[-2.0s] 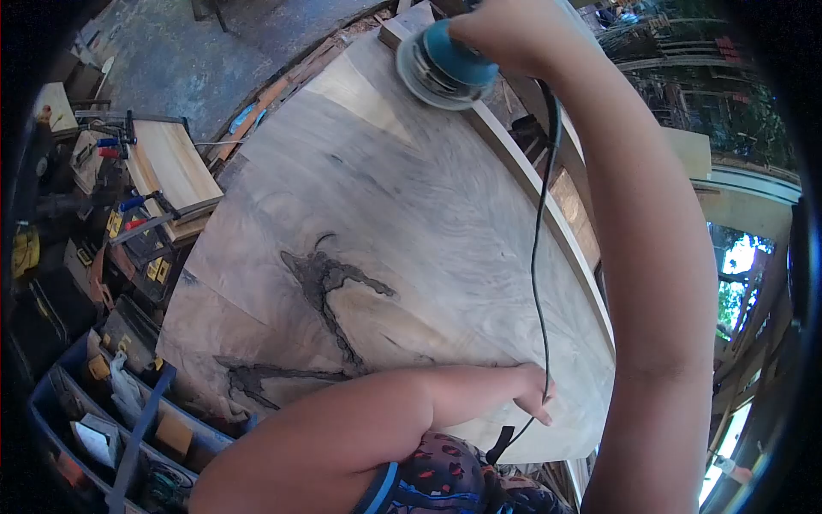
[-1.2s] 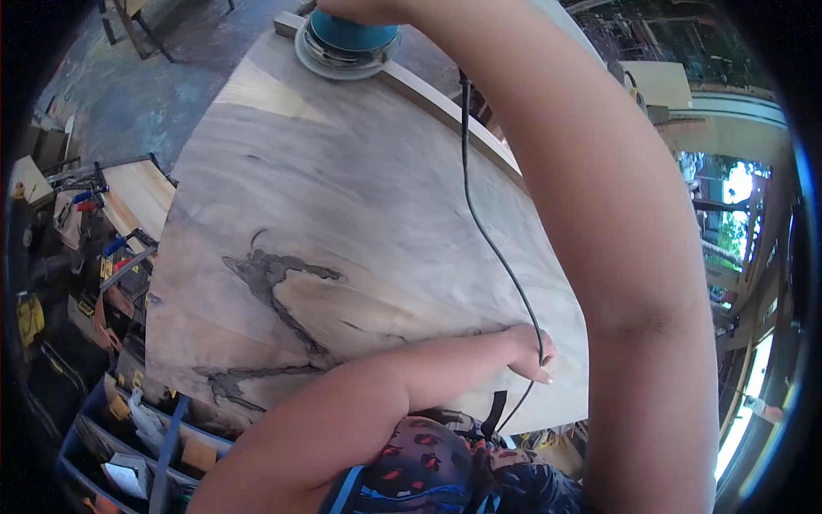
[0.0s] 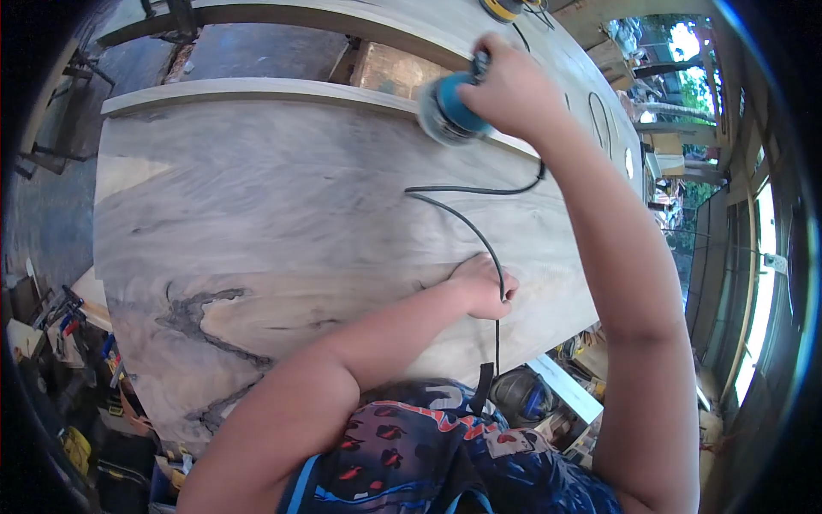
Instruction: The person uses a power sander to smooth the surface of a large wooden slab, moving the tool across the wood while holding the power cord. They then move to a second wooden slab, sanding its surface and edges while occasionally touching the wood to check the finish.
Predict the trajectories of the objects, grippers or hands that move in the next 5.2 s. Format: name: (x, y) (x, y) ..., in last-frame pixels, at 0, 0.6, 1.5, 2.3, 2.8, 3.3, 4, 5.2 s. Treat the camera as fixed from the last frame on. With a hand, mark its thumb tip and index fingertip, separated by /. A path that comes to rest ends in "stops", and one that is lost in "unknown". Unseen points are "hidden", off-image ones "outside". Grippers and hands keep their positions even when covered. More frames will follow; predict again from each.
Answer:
teal orbital sander: (456, 105) (427, 108) hidden (370, 94) (202, 82) (107, 107) (166, 78) (521, 140)
black sander power cord: (450, 209) (455, 212) hidden (439, 262) (397, 250) (349, 245) (395, 222) (487, 235)
left hand: (502, 303)/(503, 298) (501, 303)/(503, 297) (494, 242)/(475, 190) (409, 45)/(376, 24) (218, 19)/(186, 21) (109, 51)/(92, 66) (172, 20)/(151, 22) (544, 115)/(528, 103)
right hand: (473, 85)/(482, 54) (454, 89)/(462, 58) (381, 62)/(403, 36) (498, 342)/(495, 323) (513, 327)/(519, 320) (510, 324)/(521, 323) (516, 322)/(524, 322) (484, 331)/(474, 317)

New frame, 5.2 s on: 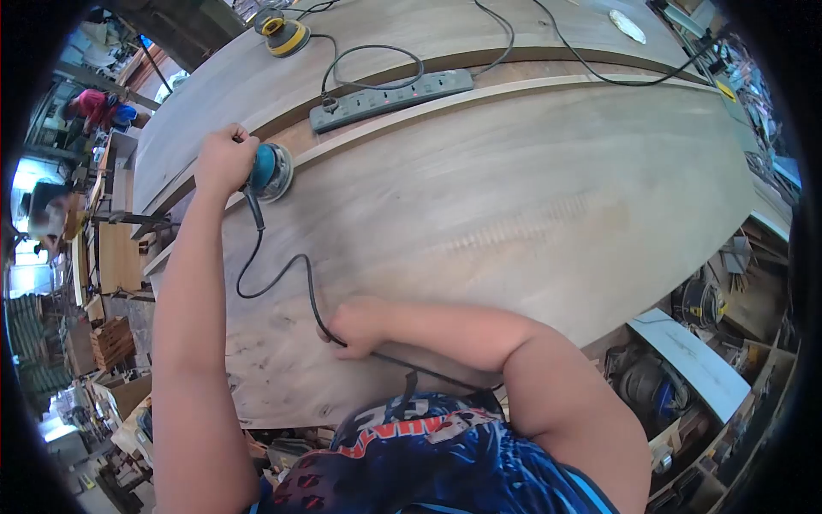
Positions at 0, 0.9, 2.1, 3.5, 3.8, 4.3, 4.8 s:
teal orbital sander: (266, 170) (348, 120) (401, 119) (385, 169) (282, 296) (242, 355) (236, 394)
black sander power cord: (306, 258) (318, 255) (320, 260) (395, 240) (429, 326) (358, 369) (352, 393)
left hand: (251, 141)/(244, 144) (347, 96)/(334, 100) (398, 90)/(383, 84) (382, 139)/(361, 123) (264, 280)/(234, 267) (211, 342)/(205, 340) (226, 380)/(218, 364)
right hand: (342, 350)/(335, 337) (338, 347)/(332, 336) (337, 346)/(330, 335) (386, 360)/(377, 342) (524, 382)/(527, 363) (456, 404)/(463, 374) (239, 392)/(210, 371)

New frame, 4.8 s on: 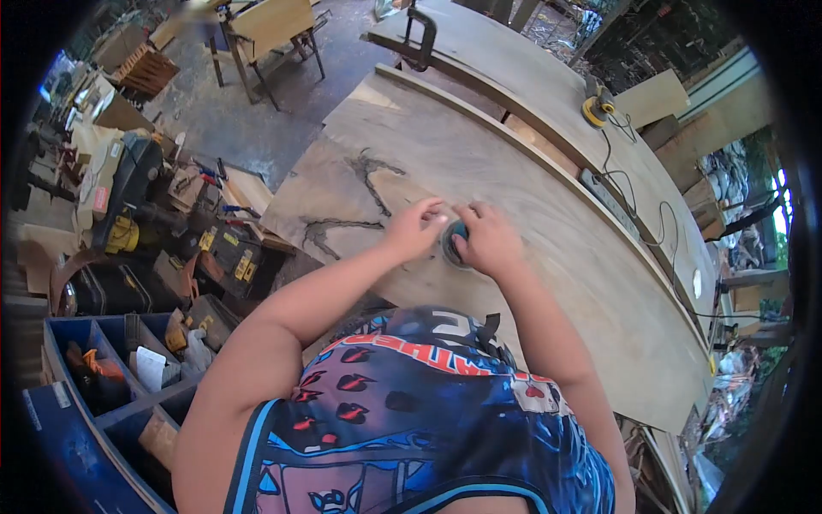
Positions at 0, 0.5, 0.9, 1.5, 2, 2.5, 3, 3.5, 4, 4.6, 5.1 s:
teal orbital sander: (457, 240) (514, 249) (556, 317) (576, 365) (604, 381) (626, 377) (648, 383) (662, 399) (670, 407) (685, 408) (695, 401)
black sander power cord: (528, 320) (526, 331) (537, 372) (535, 405) (562, 430) (590, 414) (609, 410) (632, 425) (645, 426) (650, 428) (673, 433)
left hand: (440, 220)/(438, 203) (228, 258)/(283, 285) (163, 277)/(218, 344) (503, 330)/(513, 306) (495, 322)/(502, 285) (555, 317)/(568, 283) (588, 318)/(601, 291) (601, 336)/(606, 310) (627, 366)/(640, 342) (647, 365)/(654, 345) (647, 351)/(650, 336)
right hand: (463, 242)/(466, 204) (524, 237)/(544, 223) (573, 306)/(593, 304) (581, 364)/(598, 349) (610, 377)/(619, 366) (633, 376)/(642, 367) (655, 382)/(663, 376) (669, 398)/(675, 391) (676, 406)/(682, 403) (690, 406)/(696, 404) (700, 398)/(706, 397)

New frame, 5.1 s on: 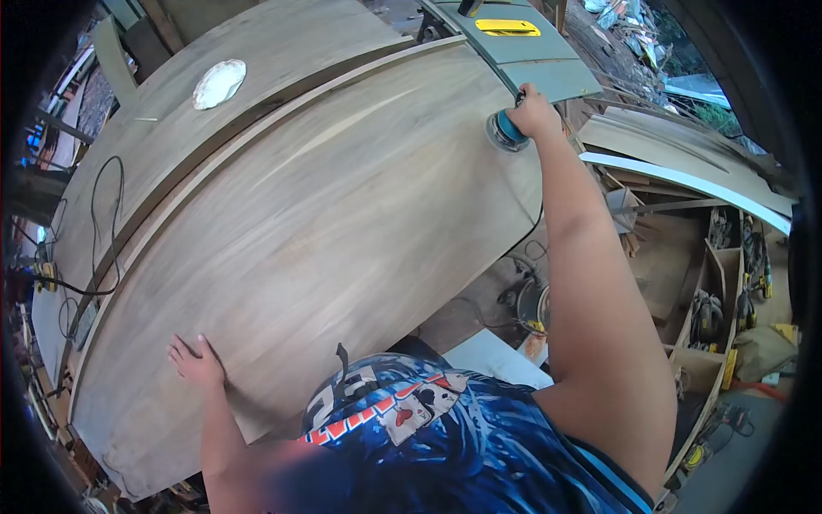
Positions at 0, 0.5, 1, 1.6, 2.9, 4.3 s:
teal orbital sander: (509, 126) (511, 109) (515, 103) (509, 105) stops
black sander power cord: (532, 229) (537, 222) (543, 214) (545, 204) (543, 209) (547, 199)
right hand: (511, 111)/(525, 89) (512, 95)/(525, 75) (517, 86)/(530, 70) (511, 90)/(522, 73) (511, 98)/(523, 81) (509, 91)/(518, 76)

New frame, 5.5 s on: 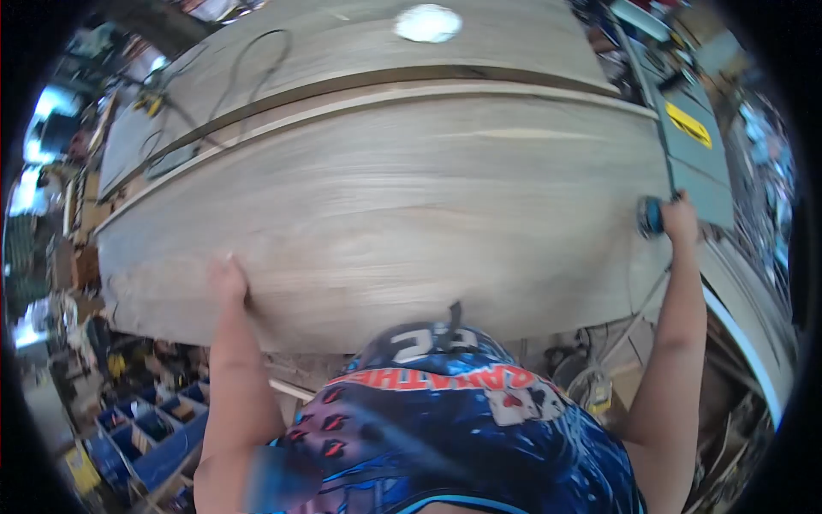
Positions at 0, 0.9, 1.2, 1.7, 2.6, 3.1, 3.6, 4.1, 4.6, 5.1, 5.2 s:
teal orbital sander: (654, 216) (671, 222) (675, 215) (675, 204) (675, 210) (675, 205) (659, 229) (653, 285) (684, 236) (688, 221) (687, 217)
black sander power cord: (642, 308) (644, 307) (648, 304) (652, 301) (642, 311) (638, 313) (625, 324) (608, 328) (630, 320) (649, 325) (649, 324)
left hand: (230, 254)/(212, 259) (296, 259)/(264, 253) stops
right hand: (666, 202)/(678, 190) (678, 208)/(691, 200) (680, 201)/(695, 195) (681, 191)/(694, 184) (680, 197)/(689, 188) (684, 191)/(692, 183) (665, 214)/(677, 203) (661, 265)/(677, 253) (685, 216)/(694, 204) (684, 199)/(691, 188) (682, 197)/(689, 185)

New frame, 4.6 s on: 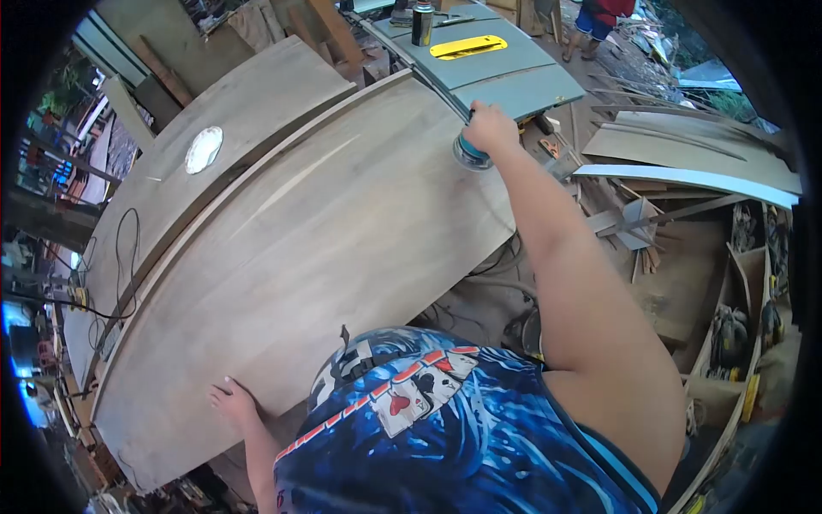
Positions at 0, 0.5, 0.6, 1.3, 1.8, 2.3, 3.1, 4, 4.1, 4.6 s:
teal orbital sander: (473, 148) (459, 138) (456, 136) (434, 149) (438, 149) (434, 154) (462, 137) (441, 161) stops
black sander power cord: (495, 261) (515, 252) (515, 250) (510, 258) (507, 259) (504, 264) (502, 267) (463, 260) (461, 262) (381, 290)
right hand: (473, 128)/(478, 110) (458, 116)/(462, 99) (454, 116)/(458, 99) (427, 135)/(430, 112) (428, 137)/(432, 113) (431, 138)/(438, 113) (456, 122)/(465, 99) (474, 194)/(472, 215) (459, 206)/(456, 223) (386, 251)/(380, 249)

